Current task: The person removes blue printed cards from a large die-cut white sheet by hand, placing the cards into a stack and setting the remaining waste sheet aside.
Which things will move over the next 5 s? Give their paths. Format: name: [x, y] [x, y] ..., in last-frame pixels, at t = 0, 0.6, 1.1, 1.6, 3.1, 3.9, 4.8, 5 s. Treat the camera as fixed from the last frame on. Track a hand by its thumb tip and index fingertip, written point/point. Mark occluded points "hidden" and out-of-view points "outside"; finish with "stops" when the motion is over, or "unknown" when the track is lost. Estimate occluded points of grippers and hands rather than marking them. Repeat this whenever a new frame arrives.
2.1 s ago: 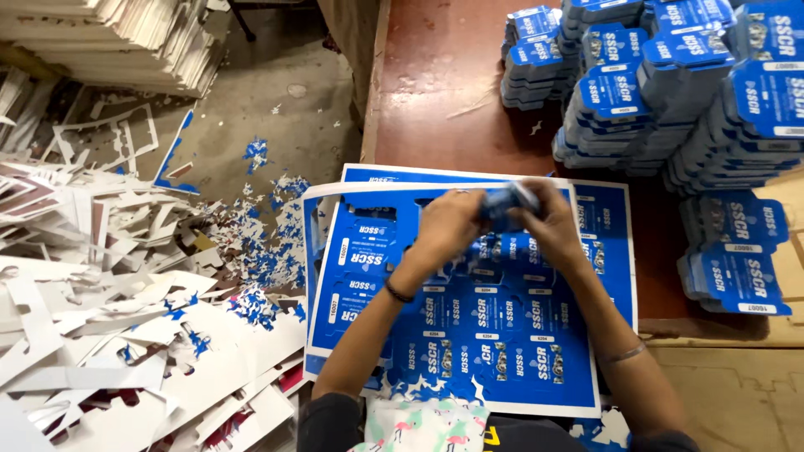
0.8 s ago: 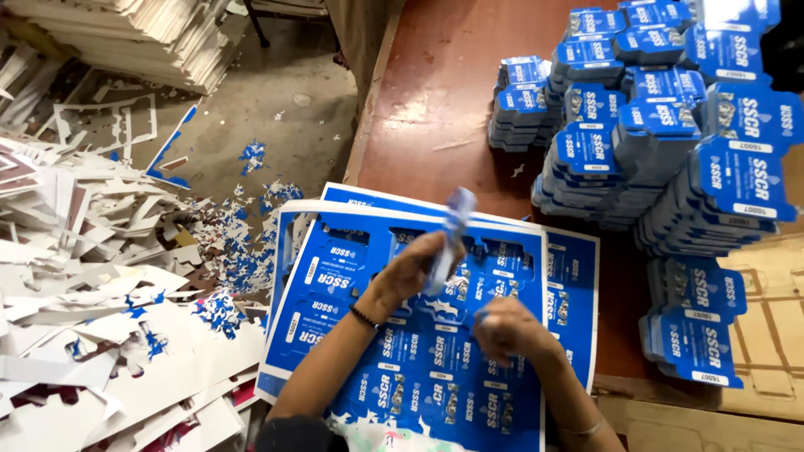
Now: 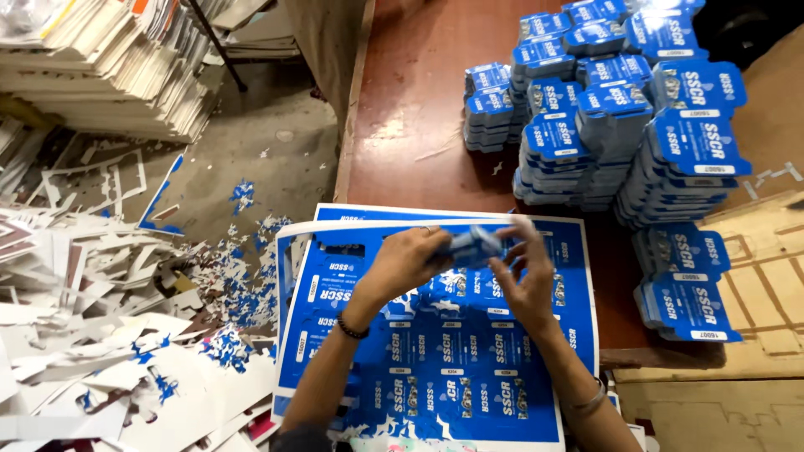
bunch of blue SSCR cards: [472, 247] [515, 198] [561, 112] [569, 112] [552, 121] stops
bunch of blue SSCR cards: [505, 374] [505, 374] [505, 374] [505, 374] [505, 374] [503, 373] [485, 369] [479, 368]
large blue die-cut sheets with white border: [421, 331] [421, 331] [421, 331] [421, 331] [416, 330] [421, 316] [388, 322] [383, 326]
left hand: [449, 261]/[446, 243] [507, 213]/[503, 197] [549, 118]/[546, 117] [563, 118]/[540, 112] [488, 363]/[467, 313] [495, 360]/[488, 328] [438, 297]/[430, 288] [438, 307]/[426, 325]
right hand: [488, 260]/[502, 230] [531, 237]/[529, 234] [520, 250]/[523, 224] [514, 251]/[517, 226] [507, 287]/[548, 278] [509, 274]/[547, 220] [449, 307]/[469, 309] [448, 320]/[472, 332]

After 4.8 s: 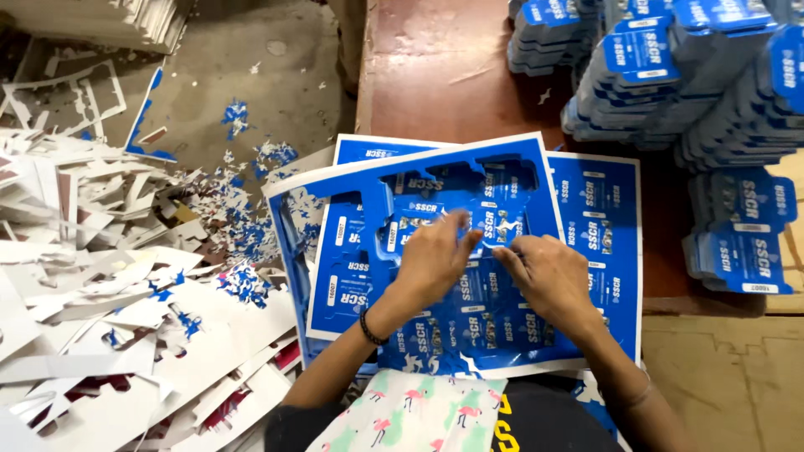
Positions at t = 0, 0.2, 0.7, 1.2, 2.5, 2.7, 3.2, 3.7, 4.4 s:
bunch of blue SSCR cards: [528, 314] [522, 313] [546, 372] [541, 368] [502, 285] [500, 291] [498, 314] [490, 326] [484, 225]
left hand: [485, 242]/[472, 231] [484, 252]/[465, 269] [478, 246]/[455, 266] [544, 395]/[596, 338] [540, 272]/[543, 274] [547, 279]/[538, 291] [540, 296]/[537, 305] [537, 334]/[522, 345] [477, 198]/[517, 198]
right hand: [495, 252]/[513, 253] [497, 266]/[516, 277] [577, 401]/[565, 366] [606, 388]/[563, 345] [516, 252]/[518, 219] [516, 249]/[515, 236] [506, 251]/[519, 246] [550, 289]/[546, 295] [475, 207]/[466, 151]

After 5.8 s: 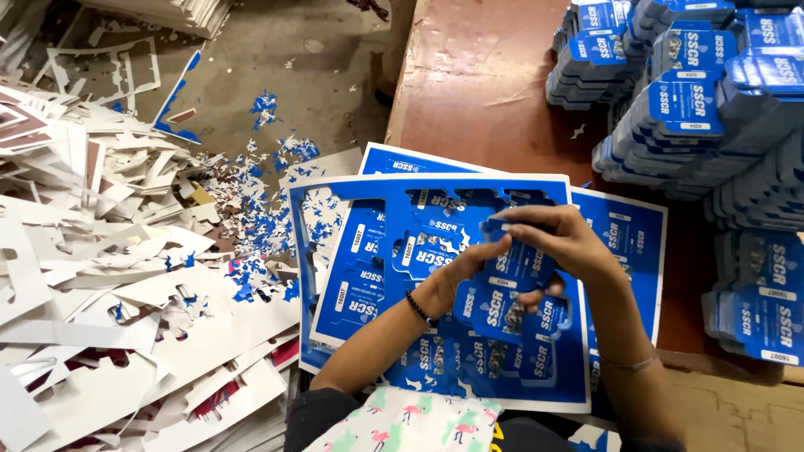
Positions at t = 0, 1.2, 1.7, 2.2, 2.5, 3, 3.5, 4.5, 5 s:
bunch of blue SSCR cards: [513, 286] [507, 197] [540, 162] [560, 53] [596, 10] [603, 12] stops
large blue die-cut sheets with white border: [440, 289] [440, 289] [440, 289] [440, 289] [440, 289] [440, 289] [440, 289] [440, 280] [438, 269]
left hand: [504, 230]/[547, 261] [456, 217]/[466, 180] [522, 207]/[521, 192] [538, 78]/[538, 67] [578, 22]/[572, 22] [582, 21]/[575, 14] [480, 117]/[479, 115] [385, 274]/[377, 252] [446, 243]/[430, 268]
right hand: [515, 232]/[501, 220] [532, 211]/[534, 188] [553, 195]/[560, 175] [552, 192]/[565, 169] [549, 193]/[559, 167] [550, 194]/[558, 167] [539, 192]/[538, 176] [458, 291]/[476, 271] [449, 277]/[467, 259]

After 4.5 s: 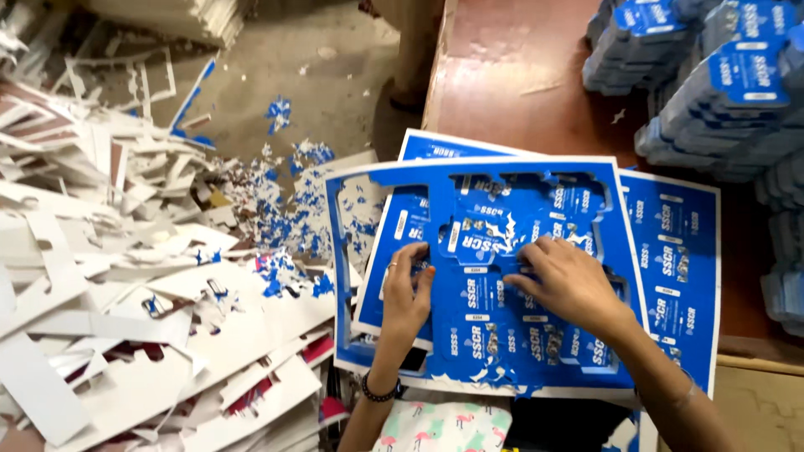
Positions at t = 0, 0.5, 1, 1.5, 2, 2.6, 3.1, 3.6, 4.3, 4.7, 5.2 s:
bunch of blue SSCR cards: [536, 319] [535, 303] [525, 286] [537, 302] [593, 351] [636, 275] [589, 204] [584, 217] [572, 233] [586, 228] [577, 231]
large blue die-cut sheets with white border: [484, 274] [482, 262] [479, 255] [488, 264] [490, 248] [477, 253] stops
left hand: [435, 264]/[425, 243] [498, 230]/[477, 259] [438, 206]/[455, 241] [508, 232]/[502, 252] [481, 204]/[474, 239] [562, 230]/[535, 202] [552, 230]/[546, 219] [565, 244]/[562, 237] [562, 247]/[562, 237] [567, 230]/[567, 231] [573, 241]/[569, 240]
right hand: [509, 281]/[525, 260] [500, 266]/[517, 248] [496, 271]/[530, 263] [500, 266]/[525, 251] [600, 363]/[627, 349] [684, 235]/[680, 254] [612, 207]/[605, 187] [589, 180]/[588, 189] [581, 210]/[593, 220] [593, 214]/[624, 222] [604, 210]/[618, 213]

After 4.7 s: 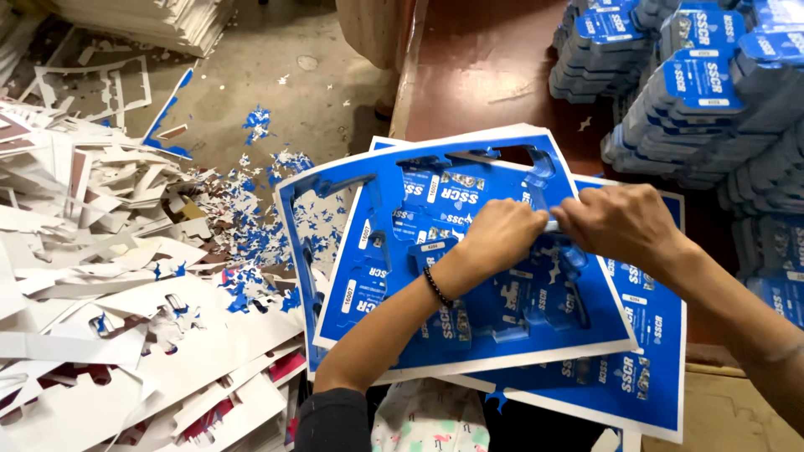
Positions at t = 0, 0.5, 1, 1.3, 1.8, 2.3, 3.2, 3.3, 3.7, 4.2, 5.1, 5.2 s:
bunch of blue SSCR cards: [548, 226] [540, 229] [549, 225] [531, 215] [525, 217] [539, 174] [533, 169] [503, 170] [487, 136] [482, 124] [459, 94] [438, 116]
left hand: [531, 228]/[531, 228] [537, 239]/[532, 238] [535, 236]/[527, 217] [536, 229]/[528, 221] [534, 225]/[528, 220] [524, 182]/[520, 181] [513, 185]/[512, 177] [511, 175]/[509, 162] [494, 131]/[495, 121] [473, 110]/[484, 110] [425, 101]/[447, 100] [425, 98]/[443, 101]
right hand: [554, 212]/[584, 220] [565, 207]/[580, 210] [568, 175]/[594, 207] [540, 164]/[556, 162] [558, 181]/[558, 176] [557, 140]/[561, 137] [683, 23]/[665, 35] [597, 24]/[594, 12] [545, 75]/[535, 64] [498, 121]/[504, 124] [402, 127]/[398, 74] [438, 111]/[440, 79]

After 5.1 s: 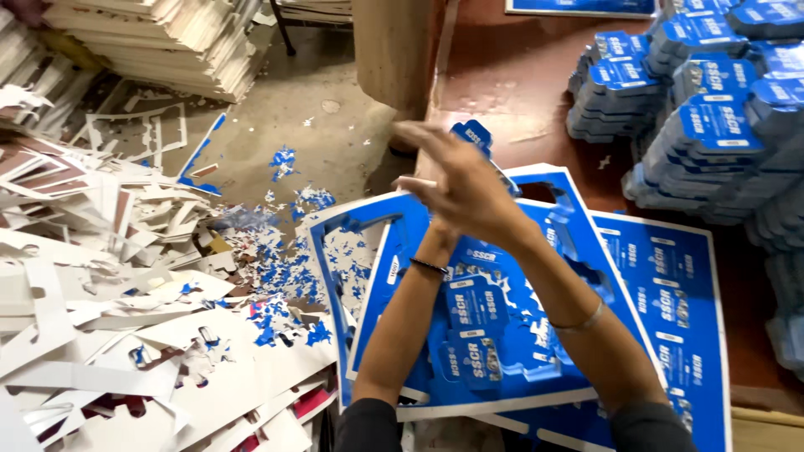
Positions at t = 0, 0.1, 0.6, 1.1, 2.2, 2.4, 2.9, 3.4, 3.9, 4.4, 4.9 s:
bunch of blue SSCR cards: [480, 151] [461, 171] [459, 164] [527, 148] [617, 45] [620, 54] [616, 50] [630, 60] [630, 60] hidden hidden
bunch of blue SSCR cards: [474, 334] [474, 334] [474, 334] [474, 334] [474, 334] [474, 334] [474, 334] [474, 334] [478, 354] [483, 391] [639, 399]
large blue die-cut sheets with white border: [471, 289] [471, 289] [471, 289] [471, 289] [471, 289] [471, 289] [471, 289] [471, 289] [480, 316] [477, 312] [490, 312]
left hand: [447, 156]/[468, 154] [447, 152]/[464, 155] [436, 145]/[444, 148] [500, 174]/[497, 153] [455, 135]/[467, 146] [454, 135]/[467, 147] [453, 134]/[466, 146] [452, 130]/[476, 141] [449, 263]/[453, 268] [457, 272]/[452, 273] [440, 264]/[446, 264]
right hand: [429, 183]/[426, 137] [461, 167]/[463, 139] [495, 177]/[484, 182] [548, 154]/[569, 120] [633, 63]/[629, 69] [642, 66]/[639, 72] [619, 77]/[633, 74] [462, 277]/[473, 263] [443, 324]/[463, 297] [469, 377]/[499, 374] [705, 412]/[691, 430]

